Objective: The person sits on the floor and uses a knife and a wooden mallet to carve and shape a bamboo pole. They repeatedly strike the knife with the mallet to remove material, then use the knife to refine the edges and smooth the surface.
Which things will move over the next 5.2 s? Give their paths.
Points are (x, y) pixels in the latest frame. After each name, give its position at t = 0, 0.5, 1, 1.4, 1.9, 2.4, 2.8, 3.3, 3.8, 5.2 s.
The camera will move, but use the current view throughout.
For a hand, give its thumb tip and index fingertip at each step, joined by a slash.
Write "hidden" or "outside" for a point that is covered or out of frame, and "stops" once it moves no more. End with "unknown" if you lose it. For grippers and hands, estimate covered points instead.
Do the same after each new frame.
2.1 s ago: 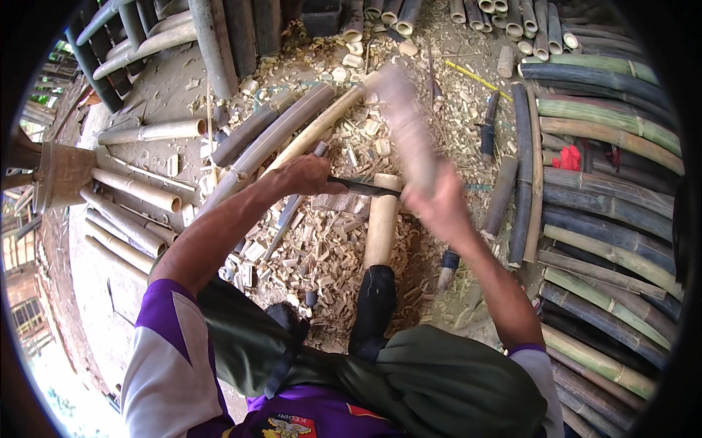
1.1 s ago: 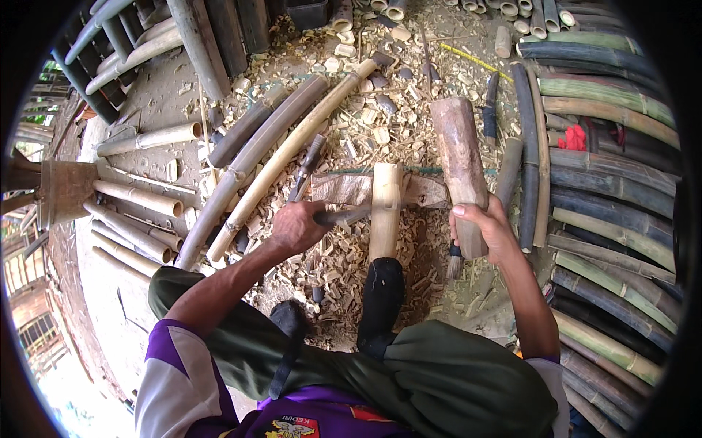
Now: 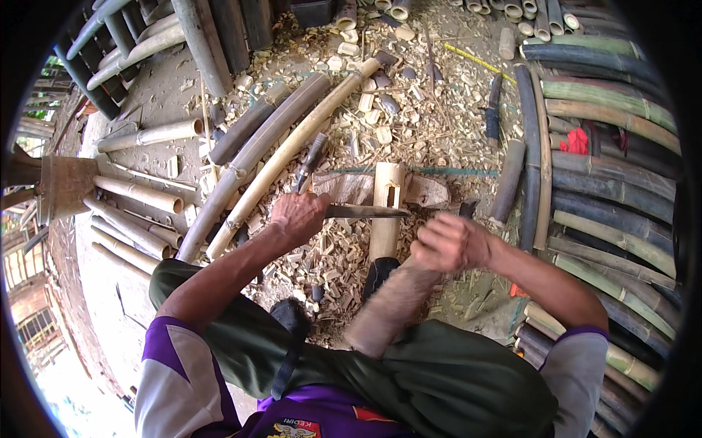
wooden mallet: (393, 303) (381, 268) (389, 225) (394, 231) (440, 169) (398, 177) (386, 176) (403, 175) (387, 248) (452, 214)
long straight knife with black handle: (351, 211) (351, 208) (348, 205) (351, 153) (353, 175) (347, 177) (346, 181) (342, 209) (345, 205) (365, 184)
left hand: (318, 208)/(316, 211) (316, 205)/(315, 205) (319, 203)/(319, 201) (333, 174)/(315, 176) (335, 184)/(305, 181) (336, 186)/(308, 182) (336, 188)/(310, 187) (314, 211)/(306, 206) (305, 203)/(306, 201) (353, 191)/(325, 193)
right hand: (435, 232)/(432, 224) (428, 231)/(426, 229) (435, 211)/(430, 198) (422, 276)/(431, 240) (428, 225)/(447, 191) (409, 209)/(421, 178) (403, 205)/(410, 174) (422, 223)/(430, 186) (418, 216)/(409, 200) (460, 241)/(477, 209)

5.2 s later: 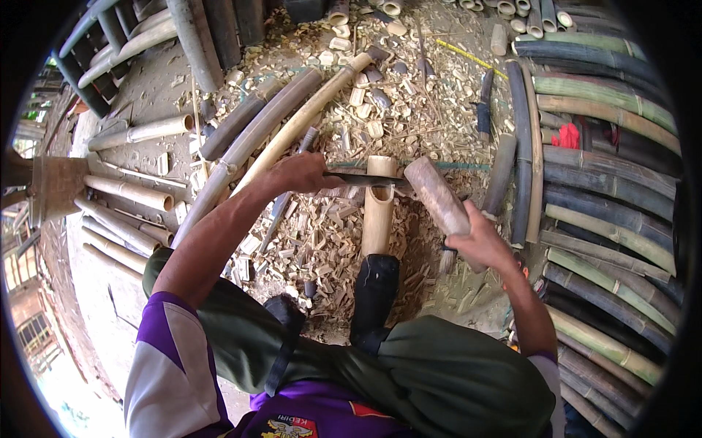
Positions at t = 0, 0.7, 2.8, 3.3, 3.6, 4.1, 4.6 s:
wooden mallet: (442, 206) (430, 197) (470, 276) stops
long straight knife with black handle: (353, 178) (347, 207) (364, 104) stops
curved carving knife with wrapped handle: (448, 257) (448, 257) (404, 226) (403, 206) (402, 177) (406, 136) (402, 193)
left hand: (342, 185)/(313, 188) (325, 215)/(336, 187) (591, 370)/(594, 357) (422, 268)/(450, 237) (445, 217)/(472, 174) (437, 177)/(396, 128) (433, 242)/(450, 179)
right hand: (451, 232)/(467, 201) (445, 237)/(457, 203) (405, 241)/(393, 231) (422, 225)/(429, 235) (434, 208)/(431, 189) (408, 171)/(406, 165) (411, 231)/(407, 214)

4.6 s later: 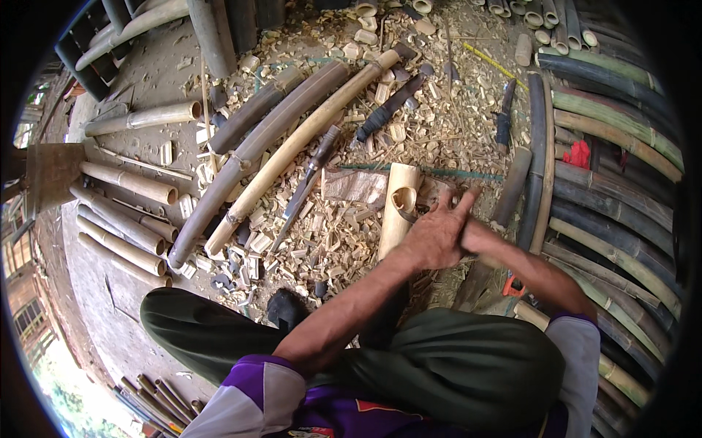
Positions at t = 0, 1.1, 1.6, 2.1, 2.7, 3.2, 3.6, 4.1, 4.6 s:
curved carving knife with wrapped handle: (441, 217) (360, 246) (374, 249) (386, 217) (399, 208) (380, 247) (368, 242) (407, 211) (426, 231)
left hand: (451, 255)/(474, 195) (336, 263)/(328, 254) (378, 288)/(360, 273) (353, 227)/(351, 224) (381, 222)/(379, 218) (365, 276)/(352, 269) (367, 278)/(349, 266) (381, 207)/(376, 205) (432, 291)/(460, 270)
right hand: (429, 240)/(425, 221) (393, 219)/(380, 227) (383, 222)/(376, 235) (398, 204)/(386, 208) (405, 197)/(395, 196) (390, 222)/(384, 229) (377, 222)/(372, 229) (403, 194)/(390, 192) (418, 244)/(414, 242)

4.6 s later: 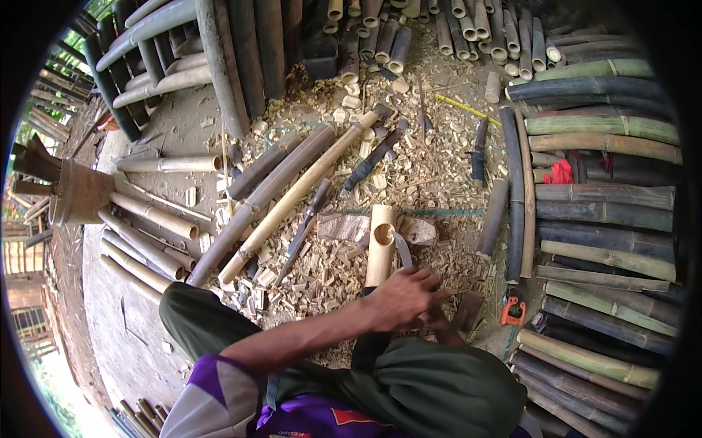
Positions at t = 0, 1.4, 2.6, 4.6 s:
curved carving knife with wrapped handle: (407, 263) (428, 203) (426, 265) (356, 270)
left hand: (414, 315)/(437, 292) (424, 219)/(416, 180) (428, 279)/(444, 239) (339, 288)/(327, 283)
right hand: (403, 277)/(400, 277) (405, 216)/(405, 208) (400, 259)/(405, 254) (369, 252)/(361, 258)

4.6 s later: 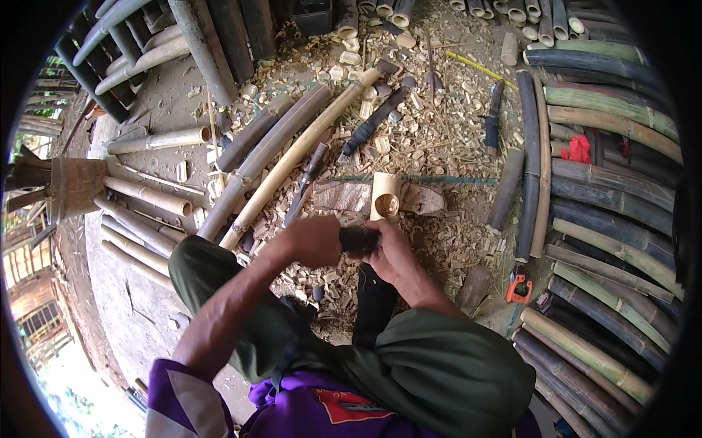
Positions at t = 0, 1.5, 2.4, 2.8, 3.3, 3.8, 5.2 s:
curved carving knife with wrapped handle: (356, 240) (343, 211) (394, 222) (414, 226) (439, 174) (423, 215) hidden
long grey-brown bamboo pole: (253, 169) (253, 169) (253, 169) (253, 169) (253, 169) (253, 169) (512, 138)
left hand: (337, 260)/(325, 255) (312, 218)/(308, 211) (363, 203)/(358, 203) (429, 268)/(465, 241) (427, 199)/(438, 156) (375, 204)/(376, 156) (498, 235)/(520, 153)
right hand: (371, 220)/(363, 226) (357, 198)/(345, 200) (384, 198)/(369, 196) (408, 247)/(416, 228) (412, 177)/(413, 168) (422, 220)/(430, 216) (395, 209)/(405, 191)

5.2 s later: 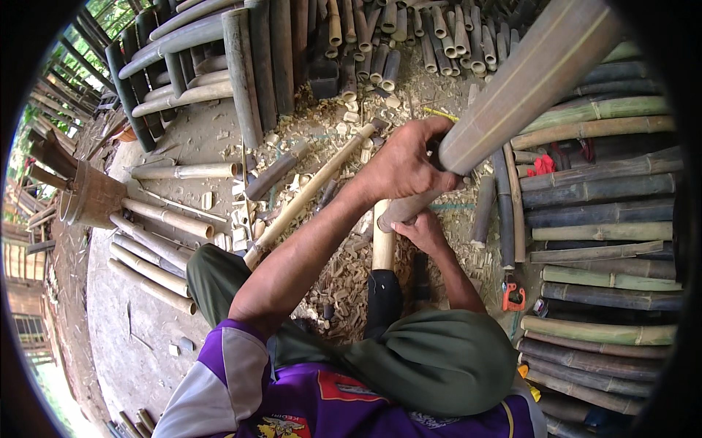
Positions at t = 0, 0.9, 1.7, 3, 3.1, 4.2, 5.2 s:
curved carving knife with wrapped handle: hidden hidden hidden (420, 260) (415, 259) (406, 267) (401, 298)
long grey-brown bamboo pole: (466, 148) (499, 181) (423, 183) (396, 132) (380, 127) (327, 167) (310, 199)
left hand: (459, 184)/(462, 140) (451, 234)/(467, 188) (455, 232)/(472, 203) (446, 223)/(441, 190) (443, 222)/(438, 189) (450, 214)/(441, 172) (430, 235)/(423, 191)

